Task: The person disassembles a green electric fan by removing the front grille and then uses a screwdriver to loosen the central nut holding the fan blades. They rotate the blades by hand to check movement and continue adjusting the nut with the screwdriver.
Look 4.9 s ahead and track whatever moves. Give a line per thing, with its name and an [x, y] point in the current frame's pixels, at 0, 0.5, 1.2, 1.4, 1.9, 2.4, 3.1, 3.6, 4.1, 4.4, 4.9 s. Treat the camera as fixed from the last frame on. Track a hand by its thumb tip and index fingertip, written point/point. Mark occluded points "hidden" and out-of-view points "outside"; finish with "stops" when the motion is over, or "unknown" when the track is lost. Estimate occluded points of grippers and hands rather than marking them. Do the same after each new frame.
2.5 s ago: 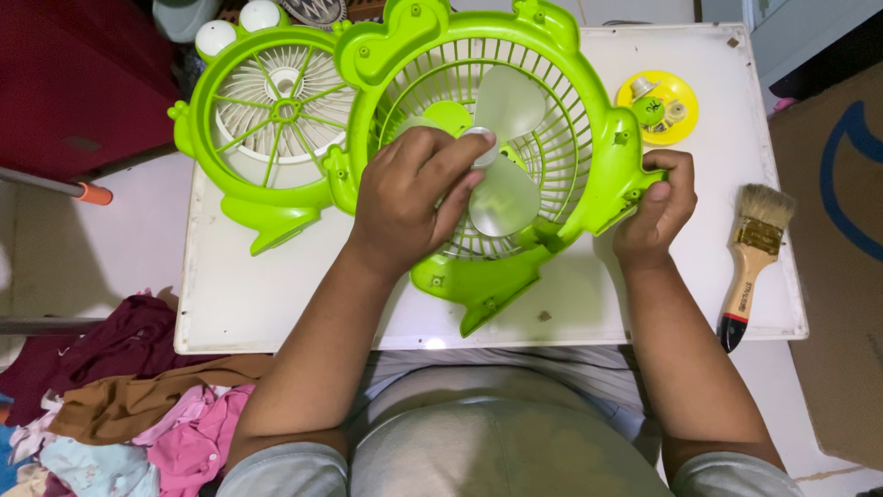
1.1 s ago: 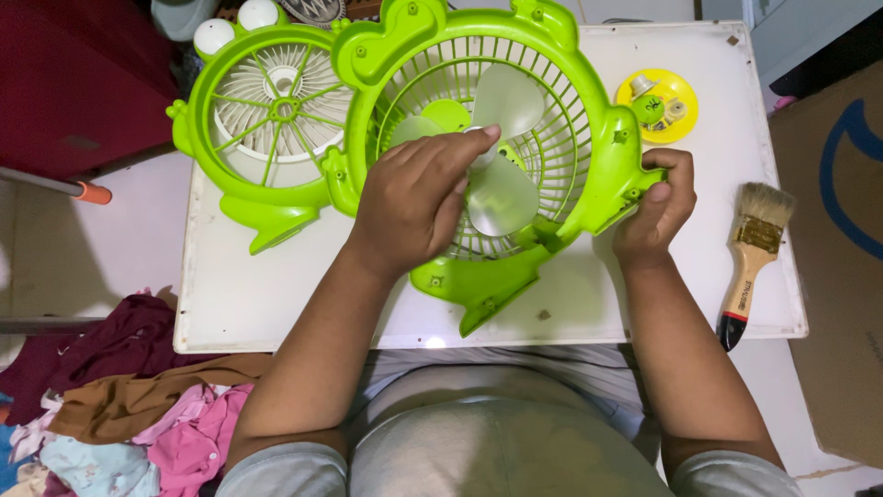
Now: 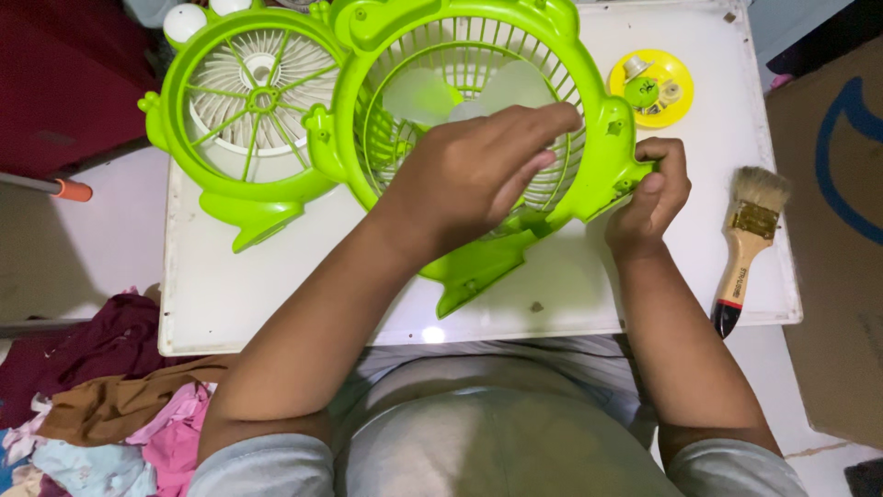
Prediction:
dark screwdriver with gold cap: hidden [474, 147] [531, 192] [516, 194] [541, 178] [529, 196] [527, 170] [532, 179] [533, 177] [536, 183] [532, 174]
left hand: [546, 160]/[568, 120] [486, 157]/[490, 123] [546, 216]/[555, 130] [525, 223]/[531, 126] [358, 172]/[279, 104] [384, 205]/[319, 133] [392, 205]/[342, 127] [396, 204]/[347, 129] [397, 204]/[351, 133] stops
right hand: [656, 179]/[635, 160] [656, 177]/[637, 160] [527, 211]/[549, 169] [529, 191]/[545, 164] [568, 164]/[581, 150] [543, 205]/[538, 185] [524, 164]/[533, 153] [533, 180]/[548, 161] [545, 182]/[541, 151] [536, 185]/[550, 167] [551, 178]/[543, 132]

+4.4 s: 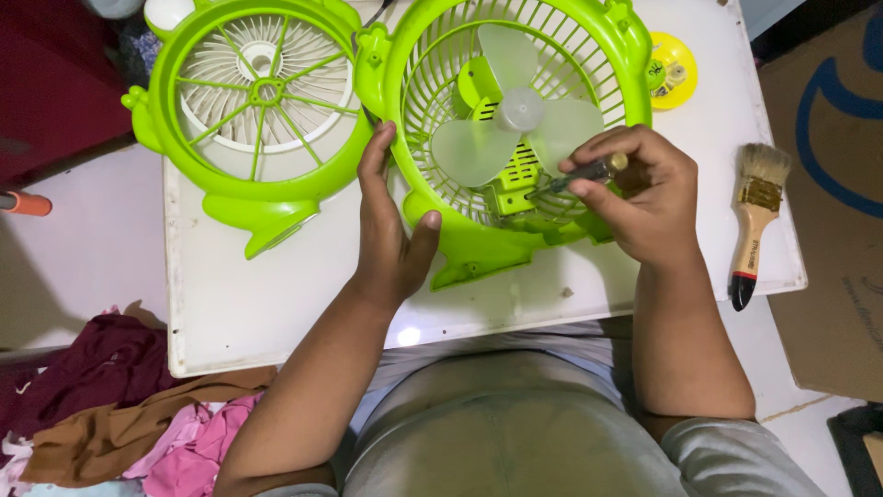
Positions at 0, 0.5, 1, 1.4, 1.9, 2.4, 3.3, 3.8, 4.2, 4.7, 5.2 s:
dark screwdriver with gold cap: [575, 178] [573, 168] [581, 173] [572, 168] [585, 182] [571, 175] [576, 184] [578, 189] [564, 175] [569, 182] [572, 197]
right hand: [575, 179]/[589, 160] [593, 172]/[583, 126] [581, 177]/[613, 155] [593, 171]/[601, 135] [578, 180]/[623, 162] [584, 188]/[578, 149] [568, 190]/[602, 168] [565, 197]/[577, 187] [572, 186]/[561, 156] [564, 193]/[579, 169] [563, 209]/[569, 186]

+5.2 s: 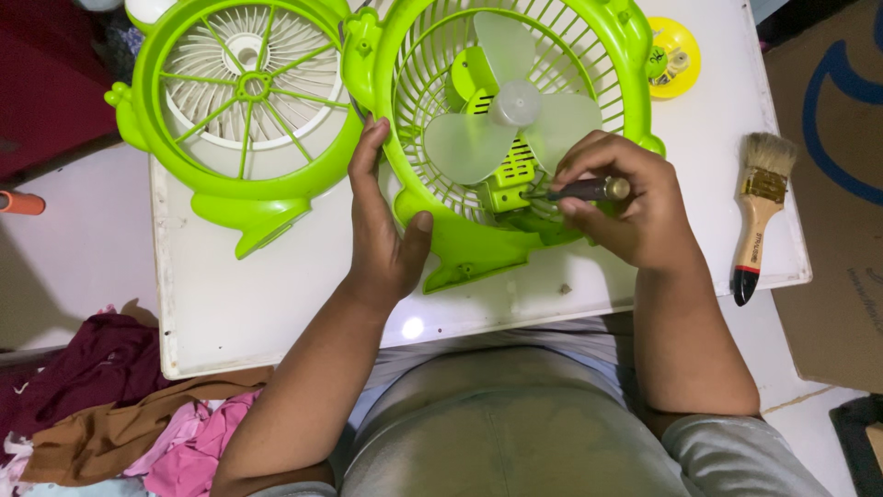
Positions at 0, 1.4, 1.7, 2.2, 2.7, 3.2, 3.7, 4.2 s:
right hand: [564, 203]/[569, 179] [567, 187]/[575, 162] [563, 191]/[582, 161] [563, 194]/[569, 166] [560, 201]/[568, 169] [565, 201]/[569, 177] [573, 190]/[578, 163] [562, 194]/[587, 167]

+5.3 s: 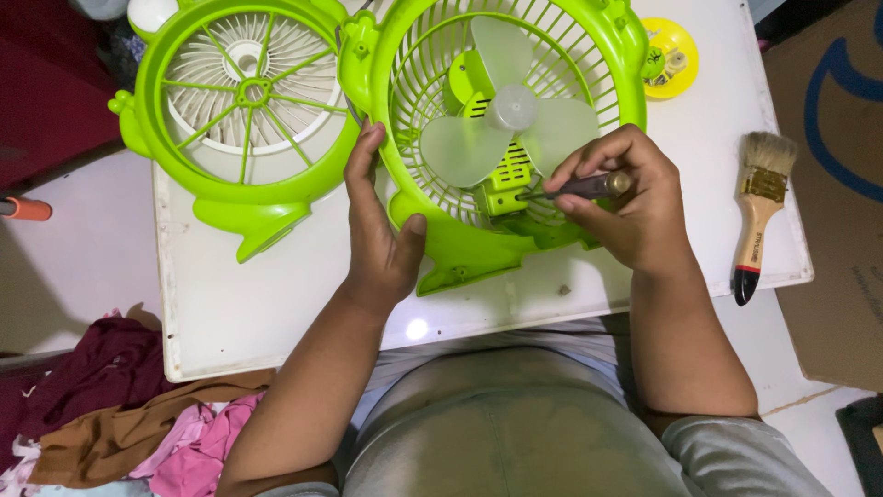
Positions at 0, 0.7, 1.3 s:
right hand: [560, 198]/[586, 169] [554, 205]/[582, 182] [562, 197]/[560, 176]

